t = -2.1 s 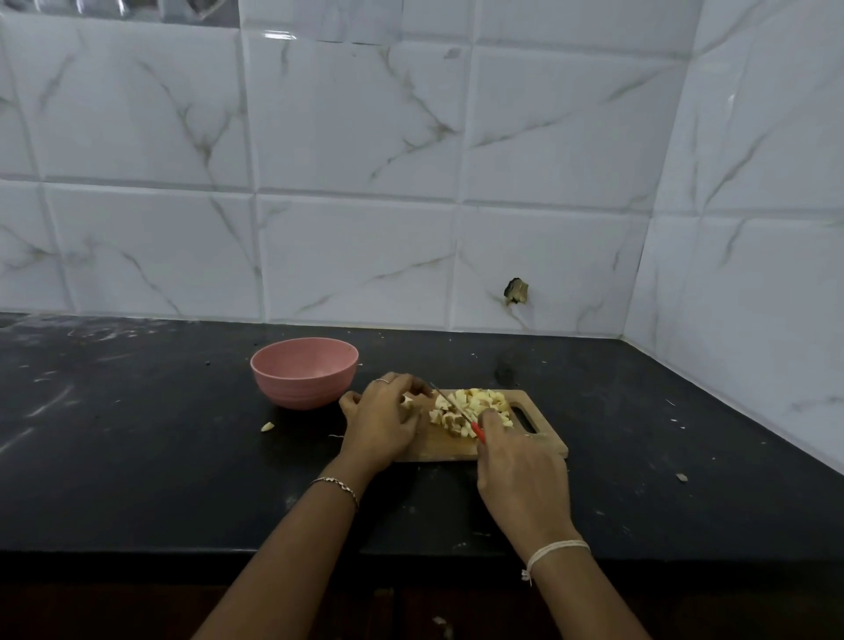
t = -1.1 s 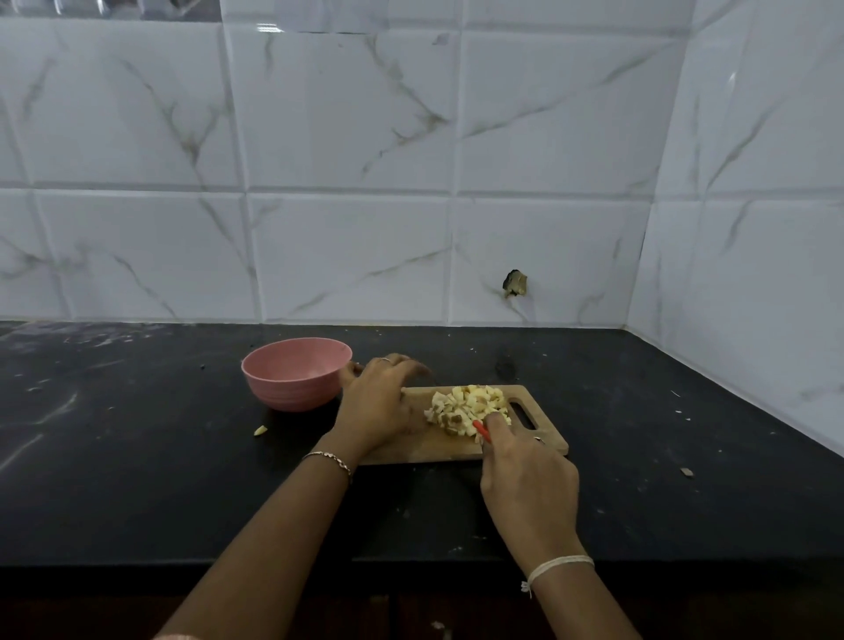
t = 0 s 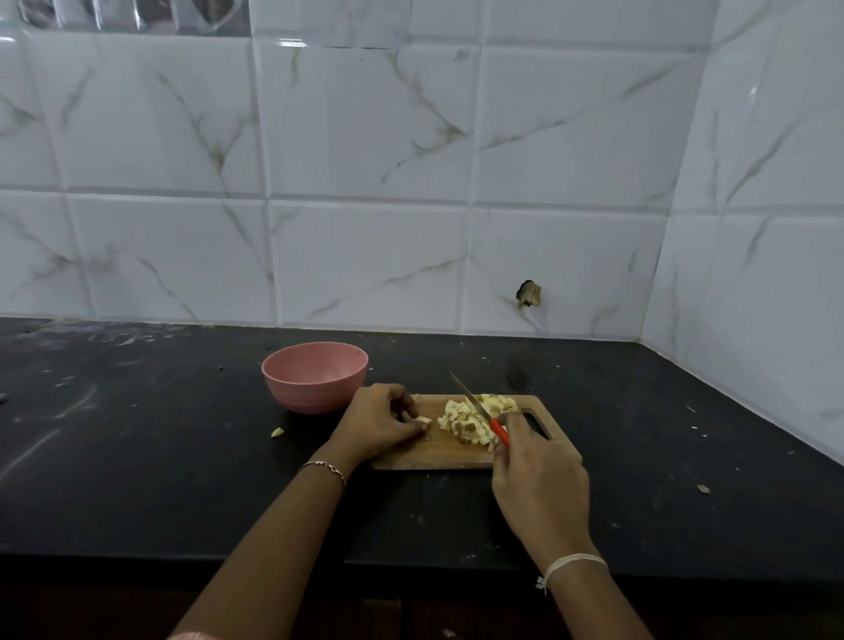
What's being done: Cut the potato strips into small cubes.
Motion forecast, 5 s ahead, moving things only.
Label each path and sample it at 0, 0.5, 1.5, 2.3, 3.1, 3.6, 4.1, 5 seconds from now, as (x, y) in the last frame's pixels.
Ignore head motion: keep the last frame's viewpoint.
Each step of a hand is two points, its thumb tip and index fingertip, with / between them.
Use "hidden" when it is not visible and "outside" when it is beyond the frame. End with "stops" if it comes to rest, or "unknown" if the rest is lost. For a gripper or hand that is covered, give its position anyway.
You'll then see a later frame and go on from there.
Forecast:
red-handled knife: (489, 420) (477, 426) (443, 439) (439, 437) (443, 432) (453, 444) (446, 445) (432, 436)
potato strip: (419, 421) (423, 424) (426, 425) (427, 427) (435, 433) (433, 428) stops
left hand: (424, 427)/(415, 417) (408, 426)/(413, 418) (429, 427)/(419, 413) (435, 428)/(421, 416) (435, 431)/(425, 418) (441, 433)/(427, 417) (435, 431)/(419, 420) (433, 430)/(419, 424)
right hand: (493, 429)/(499, 404) (482, 433)/(484, 411) (449, 456)/(448, 405) (450, 459)/(449, 412) (453, 459)/(451, 406) (462, 454)/(462, 409) (458, 457)/(456, 415) (437, 463)/(429, 424)

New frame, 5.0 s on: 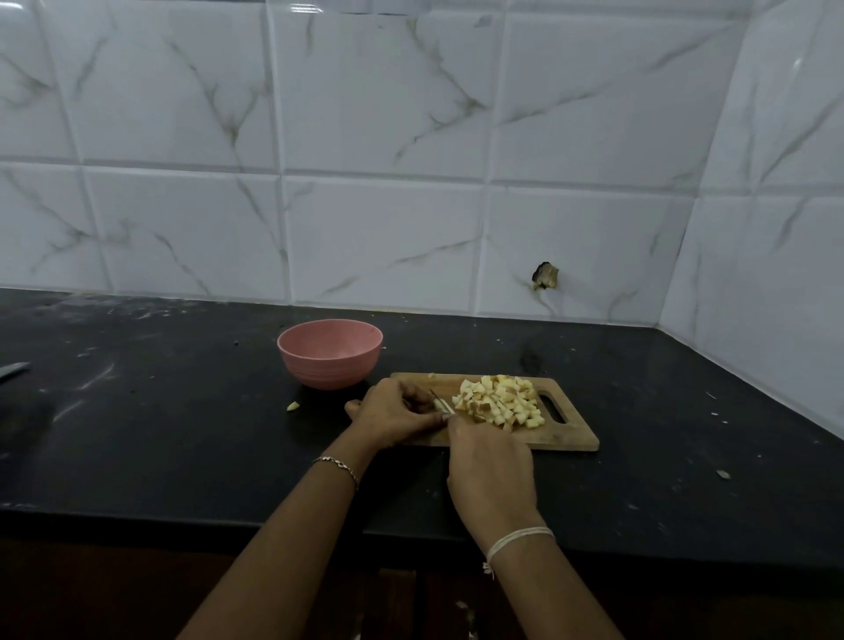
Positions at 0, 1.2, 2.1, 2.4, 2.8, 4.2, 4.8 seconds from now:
red-handled knife: (448, 413) (481, 411) (469, 424) (461, 419) (467, 415) (457, 422) (463, 419)
right hand: (453, 441)/(446, 401) (492, 424)/(483, 382) (479, 441)/(473, 399) (470, 456)/(465, 405) (476, 445)/(473, 395) (467, 443)/(461, 398) (480, 439)/(469, 409)

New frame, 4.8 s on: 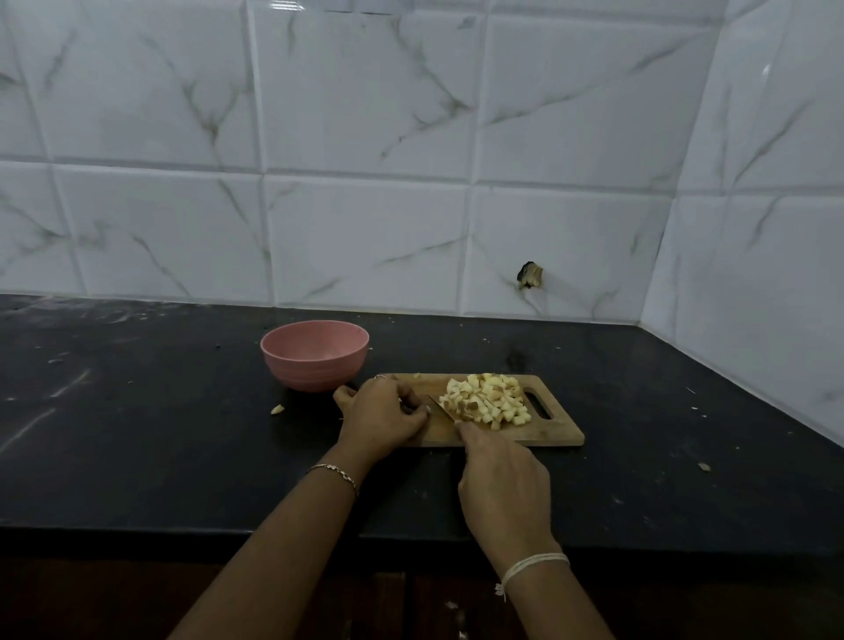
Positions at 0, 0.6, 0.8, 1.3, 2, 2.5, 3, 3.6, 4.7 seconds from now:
red-handled knife: (451, 418) (440, 422) (456, 410) (441, 421) (442, 414) (433, 418) (437, 418) (430, 422) (440, 417)
potato strip: hidden (401, 391) (402, 391) (418, 408) (420, 407) (415, 407) stops
left hand: (427, 400)/(417, 410) (393, 387)/(384, 375) (406, 391)/(394, 385) (414, 397)/(403, 404) (419, 395)/(408, 399) (410, 397)/(402, 404) (410, 397)/(400, 404) (401, 405)/(396, 408) (404, 401)/(396, 404)
right hand: (467, 438)/(456, 408) (458, 437)/(446, 400) (474, 436)/(464, 394) (456, 436)/(445, 395) (458, 435)/(448, 396) (443, 444)/(436, 395) (453, 440)/(440, 406) (441, 441)/(432, 396) (455, 436)/(443, 397)

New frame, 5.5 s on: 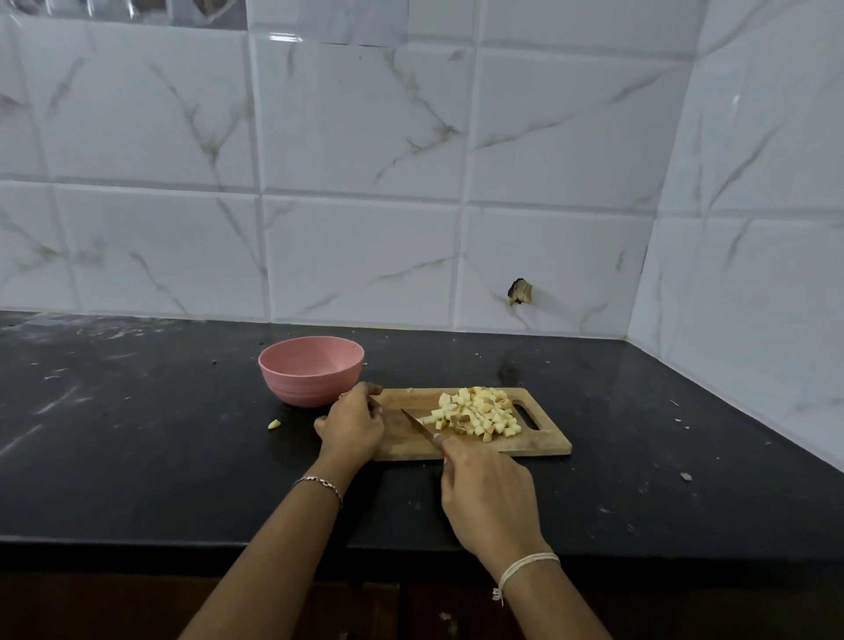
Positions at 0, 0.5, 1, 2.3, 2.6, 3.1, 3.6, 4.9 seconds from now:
red-handled knife: (430, 435) (477, 418) (541, 397) (516, 412) (513, 412) (501, 404) (498, 393) (508, 402)
left hand: (375, 404)/(379, 386) (387, 405)/(395, 387) (394, 393)/(409, 374) (410, 393)/(432, 384) (409, 394)/(431, 387) (414, 388)/(429, 373) (436, 391)/(451, 360) (414, 391)/(426, 378)
right hand: (440, 449)/(432, 412) (476, 430)/(476, 393) (547, 399)/(543, 382) (522, 413)/(510, 394) (520, 415)/(506, 395) (531, 444)/(507, 407) (529, 429)/(509, 400) (522, 414)/(509, 393)

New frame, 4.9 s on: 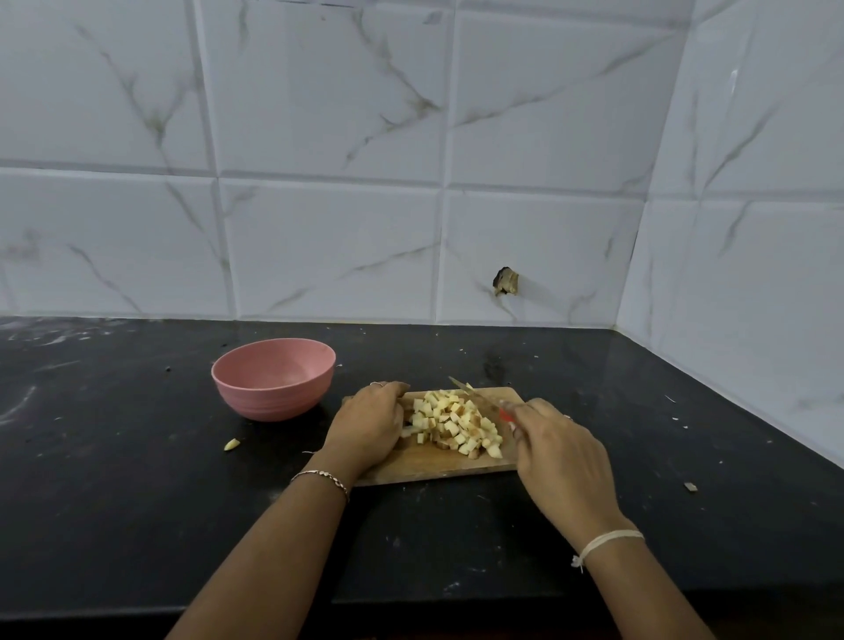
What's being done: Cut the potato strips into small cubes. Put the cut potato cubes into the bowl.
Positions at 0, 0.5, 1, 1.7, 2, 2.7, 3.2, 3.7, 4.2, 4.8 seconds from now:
red-handled knife: (497, 410) (511, 403) (515, 413) (501, 414) (500, 416) (565, 421) (558, 422) (562, 430) stops
left hand: (393, 398)/(407, 382) (383, 393)/(396, 380) (381, 394)/(395, 379) (443, 407)/(449, 375) (429, 401)/(435, 397) (424, 402)/(426, 387) (432, 371)/(431, 371) (426, 367)/(426, 371) (416, 378)/(425, 379) (434, 361)/(443, 371)
right hand: (513, 424)/(498, 401) (525, 402)/(513, 388) (536, 416)/(515, 396) (524, 419)/(495, 402) (524, 425)/(497, 406) (589, 431)/(576, 415) (572, 435)/(575, 420) (570, 426)/(577, 424) (452, 425)/(462, 382) (423, 425)/(424, 390)

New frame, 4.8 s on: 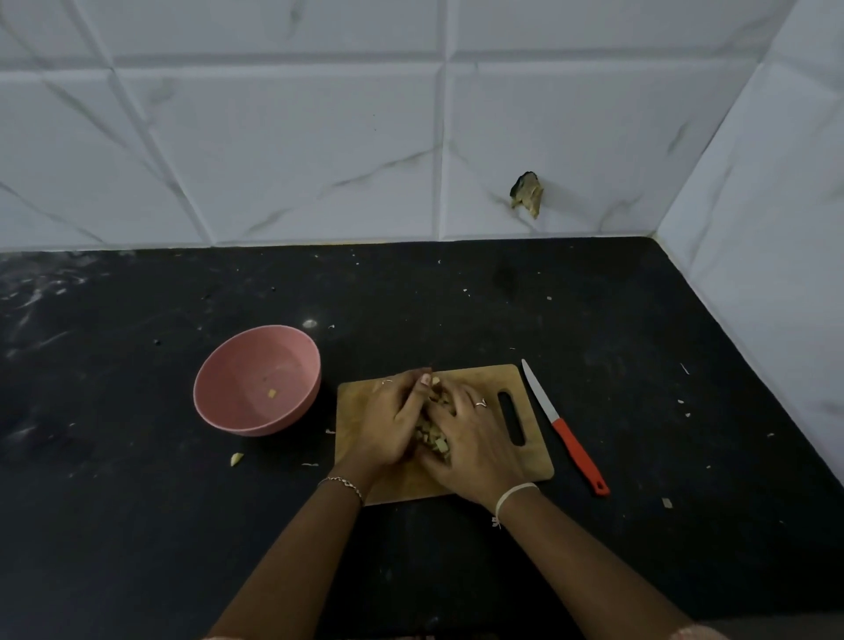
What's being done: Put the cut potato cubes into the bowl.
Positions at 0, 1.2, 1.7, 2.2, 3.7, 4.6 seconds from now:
bunch of potato cubes: (433, 420) (438, 409) (446, 354) (288, 358) (263, 370) (270, 399)
left hand: (425, 374)/(436, 371) (418, 361)/(436, 356) (425, 331)/(450, 321) (261, 326)/(283, 312) (236, 333)/(272, 332) (426, 364)/(435, 355)
right hand: (413, 445)/(416, 395) (441, 370)/(440, 390) (436, 332)/(415, 332) (275, 327)/(259, 333) (296, 290)/(242, 336) (491, 370)/(472, 376)

